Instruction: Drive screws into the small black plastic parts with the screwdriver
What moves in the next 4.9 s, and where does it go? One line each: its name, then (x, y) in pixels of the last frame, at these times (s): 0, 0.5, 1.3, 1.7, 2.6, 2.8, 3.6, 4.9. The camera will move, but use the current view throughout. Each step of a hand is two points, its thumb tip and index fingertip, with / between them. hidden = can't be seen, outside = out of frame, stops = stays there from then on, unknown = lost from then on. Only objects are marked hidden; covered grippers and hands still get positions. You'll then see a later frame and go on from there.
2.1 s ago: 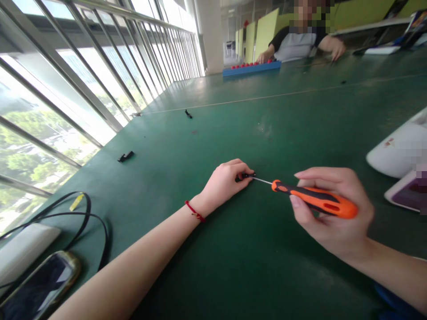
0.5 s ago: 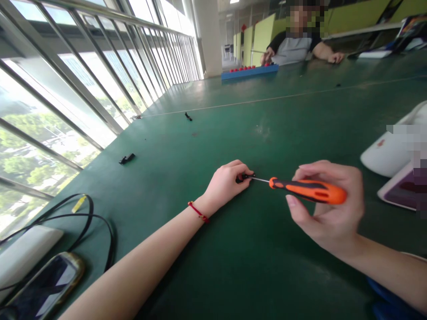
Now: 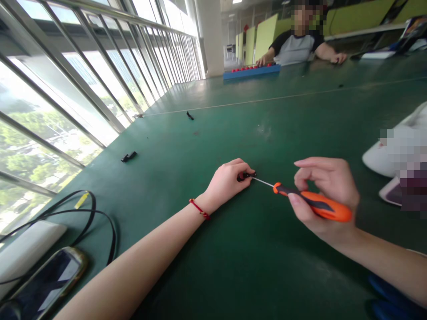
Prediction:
orange and black screwdriver: (304, 199) (306, 197) (305, 197) (304, 198) (302, 197) (303, 202) (306, 197) (301, 189)
right hand: (287, 193)/(294, 173) (285, 195)/(288, 184) (285, 195)/(286, 186) (284, 196)/(285, 186) (285, 195)/(286, 182) (283, 197)/(289, 178) (281, 195)/(284, 181) (286, 196)/(295, 174)

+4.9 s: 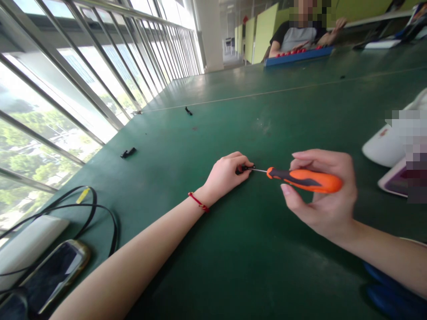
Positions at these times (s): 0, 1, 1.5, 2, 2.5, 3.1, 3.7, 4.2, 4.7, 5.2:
orange and black screwdriver: (298, 178) (299, 188) (300, 184) (301, 189) (298, 181) (301, 190) (305, 187) (307, 181) (306, 171) (304, 179)
right hand: (283, 186)/(292, 162) (279, 185)/(280, 176) (281, 185)/(290, 162) (279, 186)/(280, 173) (281, 184)/(286, 168) (280, 186)/(280, 182) (289, 181)/(291, 190) (292, 173)/(294, 183) (286, 173)/(299, 156) (283, 173)/(293, 159)

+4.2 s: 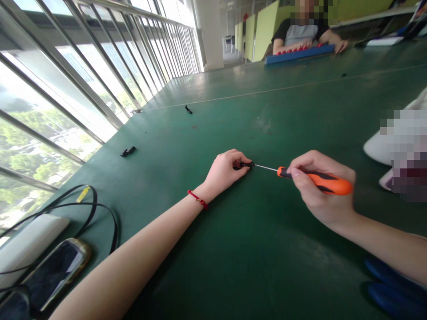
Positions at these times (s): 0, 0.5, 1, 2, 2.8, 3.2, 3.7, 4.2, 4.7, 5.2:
orange and black screwdriver: (308, 179) (307, 169) (305, 177) (302, 164) (301, 168) (302, 167) (306, 181) (306, 179) (305, 178) (304, 165)
right hand: (292, 171)/(294, 181) (287, 171)/(300, 154) (284, 171)/(294, 157) (285, 173)/(296, 156) (283, 175)/(291, 157) (284, 175)/(294, 156) (283, 174)/(293, 156) (281, 173)/(286, 165) (283, 172)/(288, 164) (285, 173)/(295, 154)

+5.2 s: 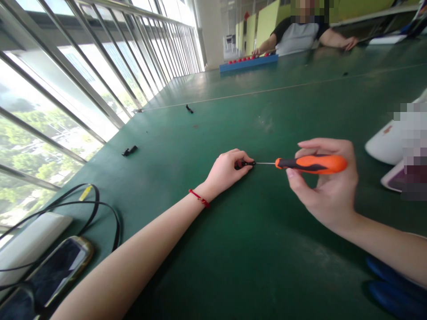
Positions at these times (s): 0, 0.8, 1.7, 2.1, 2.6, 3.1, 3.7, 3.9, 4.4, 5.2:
orange and black screwdriver: (305, 164) (304, 163) (305, 166) (304, 164) (308, 171) (307, 177) (306, 178) (308, 177) (307, 177) (308, 165)
right hand: (286, 172)/(296, 152) (285, 171)/(293, 154) (284, 173)/(294, 151) (284, 172)/(291, 154) (284, 174)/(299, 148) (282, 172)/(291, 159) (283, 171)/(288, 162) (283, 171)/(300, 149) (285, 171)/(298, 151) (286, 171)/(303, 145)

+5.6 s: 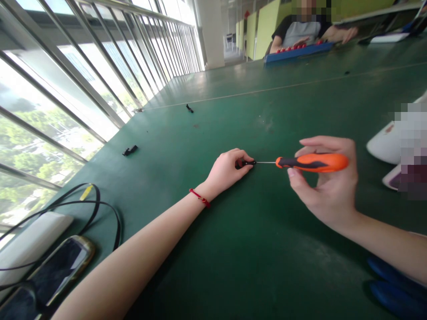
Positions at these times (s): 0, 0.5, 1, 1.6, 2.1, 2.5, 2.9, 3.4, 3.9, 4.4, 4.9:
orange and black screwdriver: (306, 163) (305, 169) (307, 174) (306, 162) (308, 162) (306, 168) (308, 162) (310, 177) (309, 179) (308, 176) (306, 160)
right hand: (286, 171)/(297, 152) (285, 171)/(292, 156) (284, 170)/(288, 161) (284, 170)/(295, 151) (286, 168)/(296, 153) (286, 170)/(296, 155) (286, 169)/(298, 152) (285, 170)/(292, 158) (284, 170)/(286, 165) (285, 172)/(291, 162) (288, 169)/(302, 151)

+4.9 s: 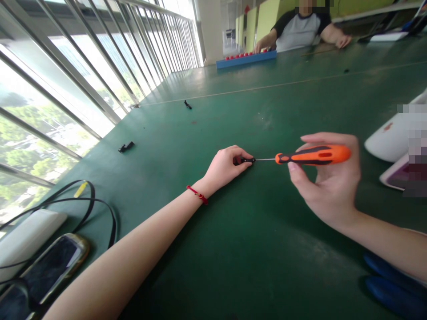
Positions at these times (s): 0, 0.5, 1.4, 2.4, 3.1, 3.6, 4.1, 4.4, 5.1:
orange and black screwdriver: (306, 156) (310, 166) (306, 154) (311, 167) (309, 175) (306, 173) (303, 164) (307, 170) (302, 171)
right hand: (286, 166)/(301, 147) (287, 167)/(309, 142) (288, 166)/(303, 146) (285, 169)/(304, 143) (284, 169)/(289, 159) (287, 165)/(286, 171) (285, 163)/(285, 158) (288, 164)/(290, 169) (286, 167)/(288, 171)

